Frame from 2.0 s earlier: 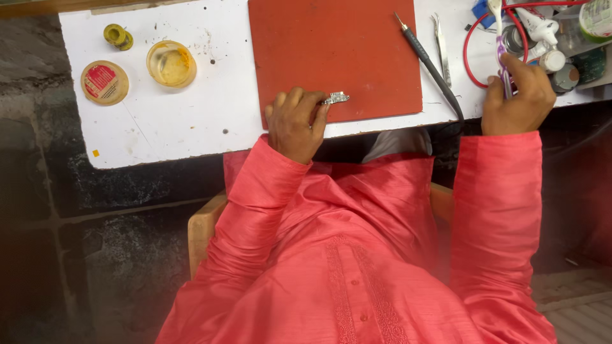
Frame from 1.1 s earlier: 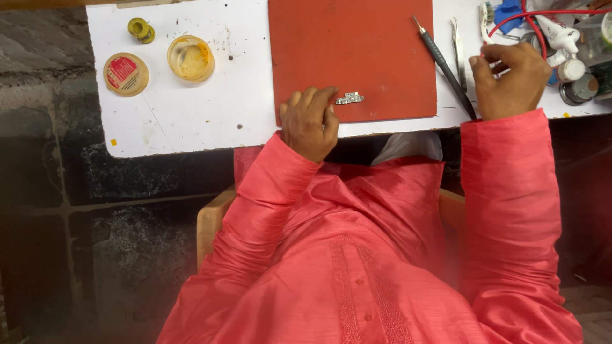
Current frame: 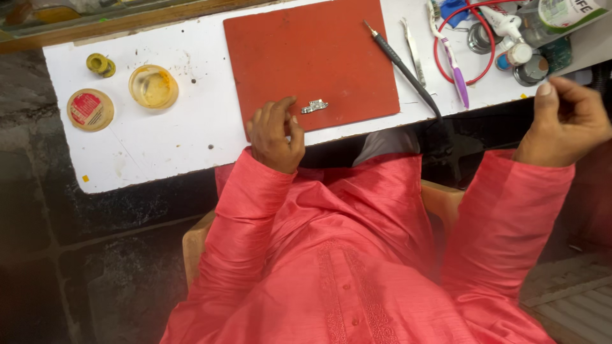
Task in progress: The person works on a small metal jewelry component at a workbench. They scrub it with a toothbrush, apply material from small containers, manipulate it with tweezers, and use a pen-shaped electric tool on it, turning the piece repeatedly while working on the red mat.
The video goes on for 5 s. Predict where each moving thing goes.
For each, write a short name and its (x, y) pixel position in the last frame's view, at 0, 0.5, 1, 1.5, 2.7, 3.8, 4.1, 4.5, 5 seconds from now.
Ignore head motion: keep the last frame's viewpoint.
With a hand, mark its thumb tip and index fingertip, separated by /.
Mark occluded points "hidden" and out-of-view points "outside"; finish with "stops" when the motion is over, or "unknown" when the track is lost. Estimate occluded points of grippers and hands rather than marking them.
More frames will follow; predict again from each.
small solder paste jar with blue label: (508, 60) (508, 60) (514, 60) (327, 169) (248, 165) (195, 117) (195, 113) stops
small white jar lid: (521, 54) (521, 54) (519, 52) (341, 165) (261, 165) (224, 100) stops
left hand: (290, 123)/(293, 99) (291, 120)/(291, 99) (286, 119)/(286, 99) (339, 182)/(327, 155) (231, 143)/(251, 158) (212, 118)/(189, 107) (210, 117)/(186, 102) (170, 113)/(120, 86) (168, 114)/(120, 83)
right hand: (545, 84)/(553, 82) (518, 101)/(529, 92) (508, 62)/(523, 40) (343, 172)/(343, 157) (261, 176)/(256, 152) (331, 73)/(339, 72) (472, 40)/(472, 28) (470, 33)/(465, 25) (463, 20)/(473, 27)

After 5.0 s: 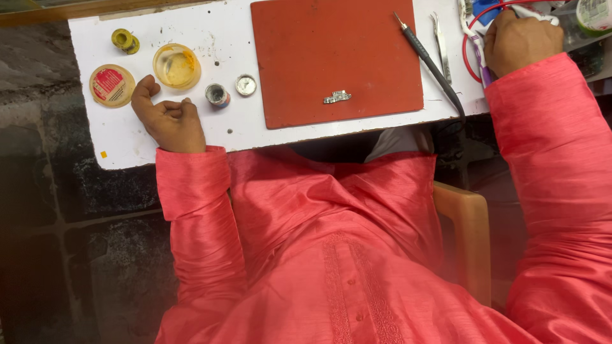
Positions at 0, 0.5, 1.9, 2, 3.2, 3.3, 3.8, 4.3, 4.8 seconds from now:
purple and white toothbrush: (478, 50) (478, 50) (478, 50) (478, 64) (478, 56) stops
open round tub of yellow flux: (177, 67) (177, 67) (177, 67) (177, 67) (177, 67) (177, 67) (176, 66) (192, 91) (275, 116)
small thin metal blade: hidden hidden (505, 58) (505, 58) (478, 94) (476, 97) (440, 104) (398, 112) (348, 121)
left hand: (187, 96)/(142, 62) (189, 94)/(140, 59) (182, 93)/(128, 45) (182, 93)/(127, 46) (185, 95)/(129, 48) (187, 96)/(130, 46) (209, 71)/(131, 34) (222, 104)/(158, 75) (283, 138)/(252, 97)
right hand: (492, 20)/(502, 28) (487, 37)/(492, 40) (490, 105)/(507, 96) (490, 102)/(504, 89) (494, 108)/(486, 89) (487, 117)/(480, 94) (498, 117)/(503, 116) (413, 126)/(437, 121) (358, 123)/(361, 115)

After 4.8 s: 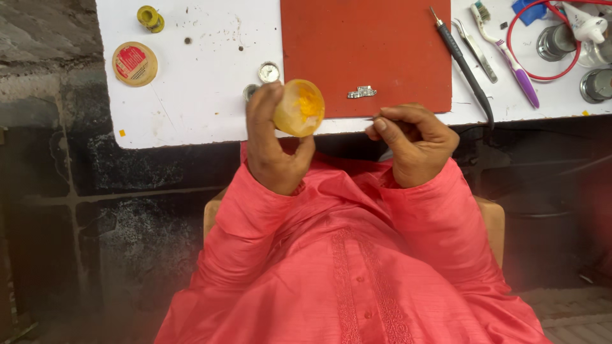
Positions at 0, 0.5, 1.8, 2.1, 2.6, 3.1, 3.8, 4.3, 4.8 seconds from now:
open round tub of yellow flux: (297, 108) (324, 119) (222, 80) (199, 72) (206, 71) stops
small thin metal blade: (371, 118) (352, 111) (389, 99) (380, 95) stops
left hand: (302, 131)/(276, 86) (312, 147)/(322, 96) (254, 96)/(193, 66) (229, 85)/(173, 61) (261, 115)/(243, 94) (346, 114)/(345, 95) (347, 115)/(352, 96) stops
right hand: (380, 121)/(385, 113) (363, 115)/(361, 107) (396, 108)/(399, 99) (386, 104)/(388, 99) (382, 104)/(384, 99) stops

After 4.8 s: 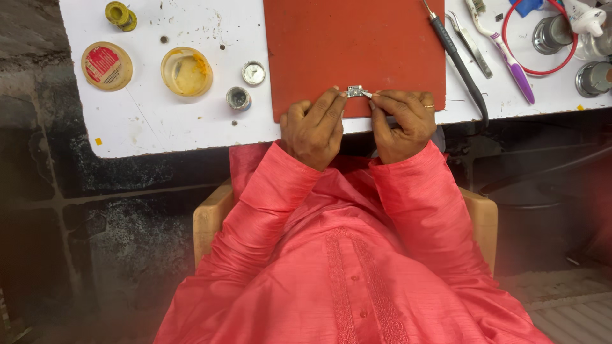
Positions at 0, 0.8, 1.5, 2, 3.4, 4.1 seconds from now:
small thin metal blade: (367, 94) (373, 100) (369, 91) (369, 92) (345, 139) (345, 139)
left hand: (339, 111)/(344, 93) (336, 114)/(342, 94) (326, 128)/(329, 111) (325, 129)/(327, 111) (339, 136)/(338, 138) (339, 136)/(338, 137)
right hand: (375, 101)/(373, 98) (382, 107)/(381, 104) (375, 98)/(376, 94) (376, 98)/(377, 95) (446, 96)/(446, 88) (445, 86)/(445, 86)

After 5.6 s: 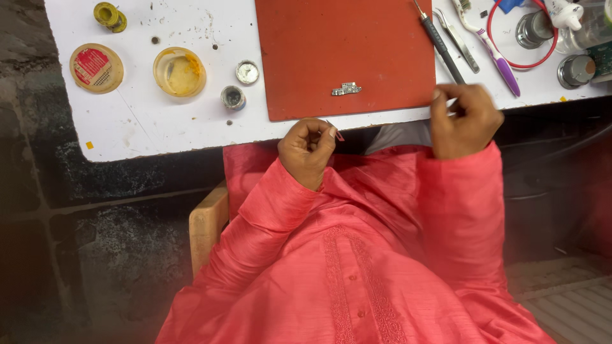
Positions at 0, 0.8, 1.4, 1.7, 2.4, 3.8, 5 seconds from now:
small solder paste jar with blue label: (233, 97) (233, 97) (233, 97) (239, 97) (293, 132) (303, 133) (304, 131)
small thin metal blade: (338, 135) (341, 129) (350, 123) (349, 130) hidden (316, 129) (319, 132)
left hand: (333, 132)/(332, 133) (341, 138)/(341, 137) (239, 121)/(200, 97) (257, 101)/(224, 82) (292, 139)/(302, 115) (296, 135)/(305, 117) (299, 134)/(309, 118)
right hand: (438, 94)/(440, 90) (349, 140)/(350, 131) (360, 130)/(361, 124) (358, 136)/(358, 130) (315, 133)/(313, 126) (331, 136)/(323, 126) (334, 135)/(331, 129)

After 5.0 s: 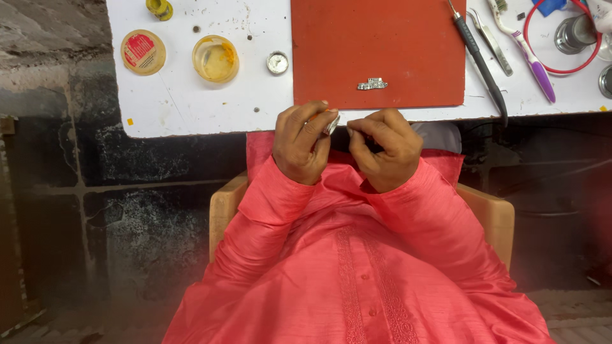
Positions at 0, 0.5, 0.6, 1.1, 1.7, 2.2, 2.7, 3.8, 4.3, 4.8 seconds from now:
small solder paste jar with blue label: (327, 123) (327, 123) (326, 123) (321, 119) (332, 128) (316, 118) (247, 89) (235, 89) stops
small thin metal blade: (342, 126) (342, 126) (345, 123) (345, 130) (349, 127) (352, 124) (386, 103) (387, 92) stops
left hand: (322, 127)/(333, 112) (321, 129)/(332, 111) (319, 130)/(330, 110) (327, 130)/(317, 102) (324, 132)/(334, 117) (320, 123)/(312, 105) (268, 92)/(237, 76) (363, 95)/(365, 86) stops
right hand: (357, 130)/(354, 123) (356, 134)/(354, 128) (360, 126)/(358, 122) (359, 140)/(360, 127) (342, 136)/(341, 127) (367, 127)/(364, 127) (395, 112)/(397, 106) (395, 102)/(397, 100) stops

